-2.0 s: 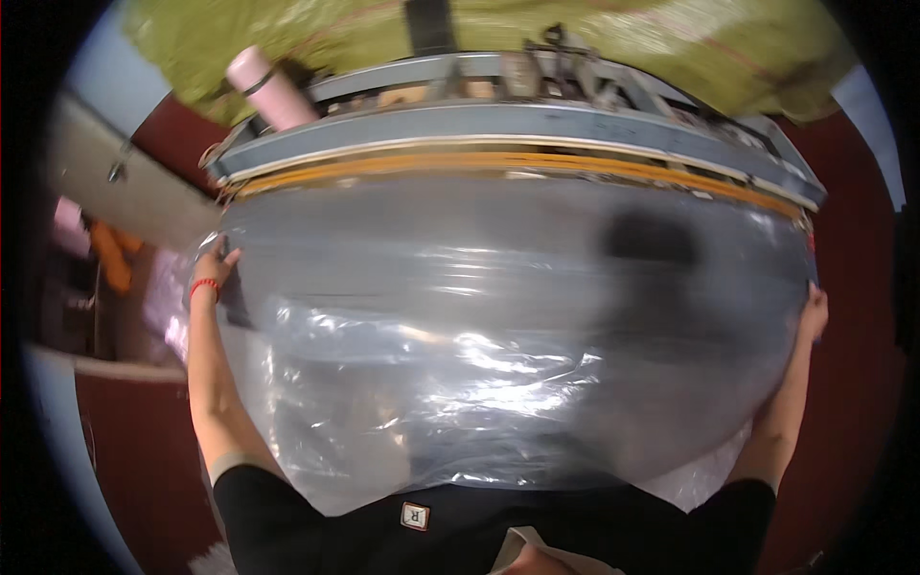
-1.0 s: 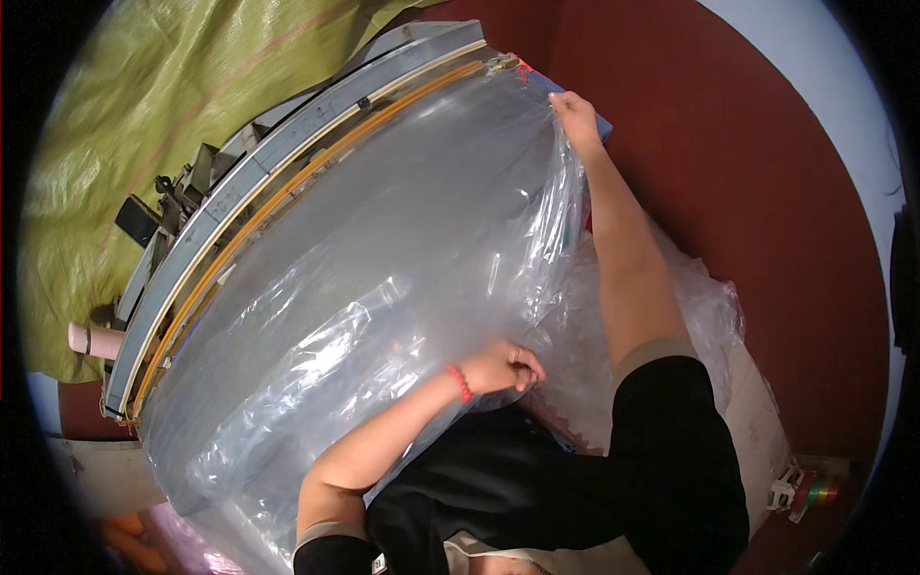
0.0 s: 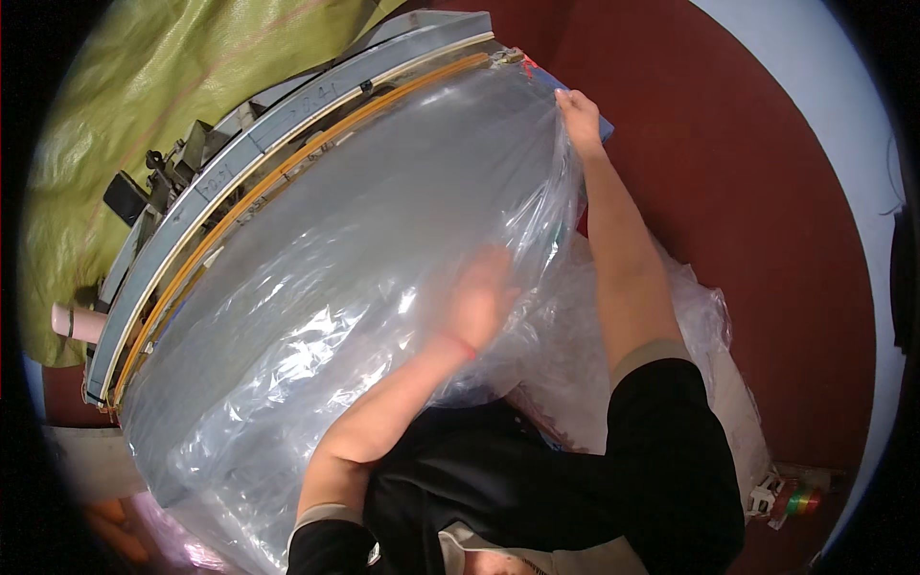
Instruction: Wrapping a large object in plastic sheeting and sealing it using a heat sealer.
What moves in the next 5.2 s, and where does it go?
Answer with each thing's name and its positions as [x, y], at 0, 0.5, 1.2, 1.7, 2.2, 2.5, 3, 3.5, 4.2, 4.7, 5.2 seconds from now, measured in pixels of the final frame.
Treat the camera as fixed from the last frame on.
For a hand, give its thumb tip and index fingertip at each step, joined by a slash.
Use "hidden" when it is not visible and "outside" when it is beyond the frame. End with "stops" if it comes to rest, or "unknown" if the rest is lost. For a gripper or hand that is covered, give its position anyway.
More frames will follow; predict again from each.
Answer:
clear plastic sheeting: [417, 316] [402, 323] [246, 433] [295, 391] [297, 380] [290, 362] [313, 319] [301, 325] [248, 424] [275, 446] [278, 446]
left hand: [509, 290]/[505, 254] [445, 445]/[462, 419] unknown
right hand: [559, 92]/[560, 106] [565, 92]/[566, 102] [566, 88]/[565, 89] [582, 93]/[583, 93] [636, 88]/[628, 87] [618, 66]/[614, 69] [472, 59]/[477, 67] [500, 51]/[498, 57] [259, 139]/[256, 110] [232, 286]/[239, 278] [653, 106]/[663, 114]

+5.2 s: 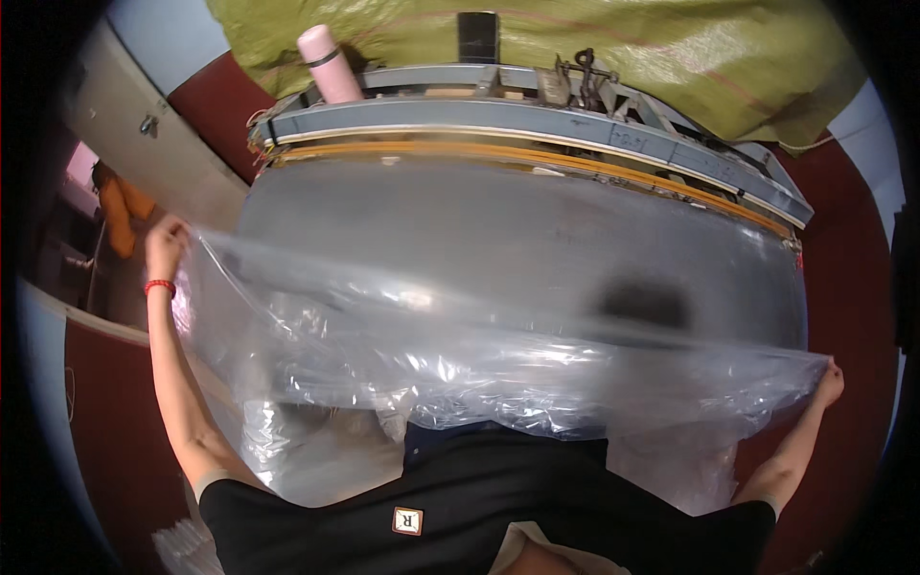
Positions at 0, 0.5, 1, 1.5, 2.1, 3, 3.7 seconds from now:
clear plastic sheeting: [489, 367] [573, 357] [578, 376] [610, 385] [509, 347] [509, 328] [560, 295]
left hand: [182, 235]/[187, 231] [266, 204]/[258, 195] [641, 371]/[657, 353] [550, 422]/[581, 405] [327, 282]/[322, 262] [413, 207]/[403, 198] [311, 161]/[314, 168]
right hand: [832, 356]/[831, 365] [805, 323]/[809, 329] [806, 321]/[808, 329] [805, 317]/[806, 324] [807, 320]/[810, 324] [827, 338]/[823, 339] [777, 232]/[774, 238]

